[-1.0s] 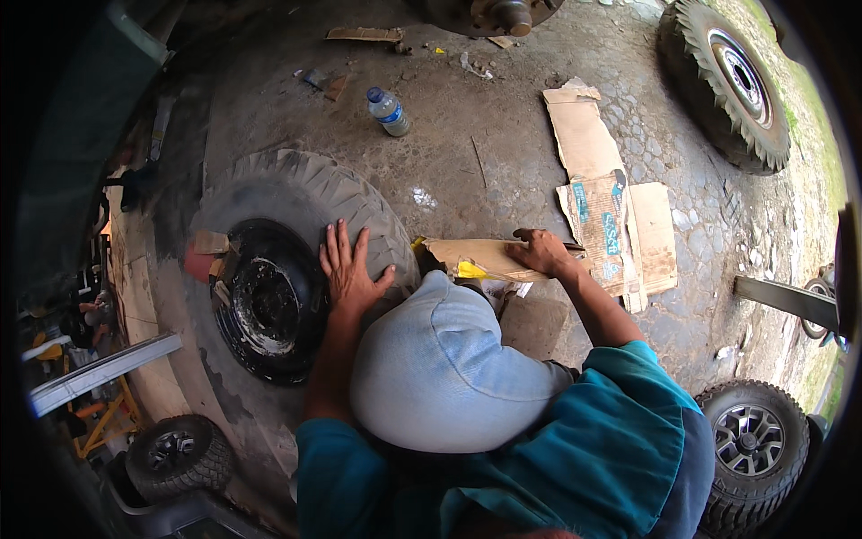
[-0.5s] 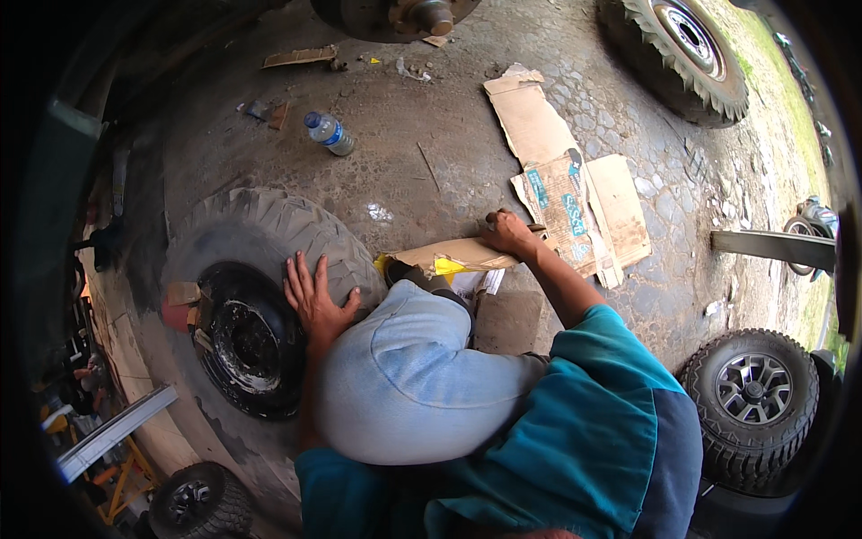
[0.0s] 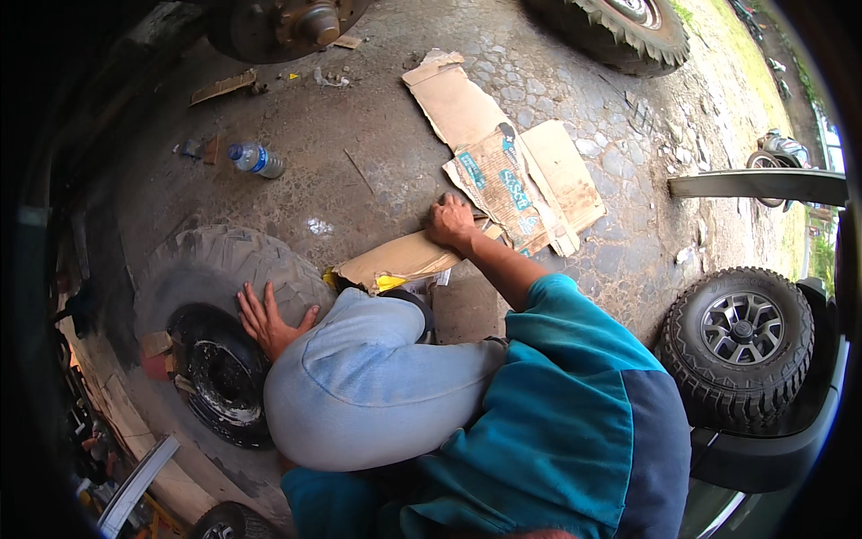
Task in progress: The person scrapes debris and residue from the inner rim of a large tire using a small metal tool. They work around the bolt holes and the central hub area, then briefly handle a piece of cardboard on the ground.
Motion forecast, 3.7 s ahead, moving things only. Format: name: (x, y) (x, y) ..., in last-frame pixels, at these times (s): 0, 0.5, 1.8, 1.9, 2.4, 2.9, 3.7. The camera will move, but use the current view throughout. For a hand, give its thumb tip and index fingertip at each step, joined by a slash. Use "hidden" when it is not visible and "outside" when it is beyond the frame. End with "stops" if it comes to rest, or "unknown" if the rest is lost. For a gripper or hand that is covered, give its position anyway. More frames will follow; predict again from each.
brown cardboard sheet with yellow and white sack covering: (395, 260) (399, 262) (413, 240) (412, 238) (414, 217) (384, 203) (350, 237)
left hand: (315, 307)/(269, 280) (311, 305)/(269, 279) (317, 298)/(274, 286) (315, 299)/(271, 287) (309, 297)/(267, 289) (301, 325)/(268, 321) (290, 445)/(291, 466)
right hand: (431, 225)/(437, 210) (425, 229)/(437, 206) (428, 214)/(441, 195) (429, 208)/(441, 193) (429, 177)/(436, 173) (385, 147)/(392, 140) (243, 194)/(251, 177)

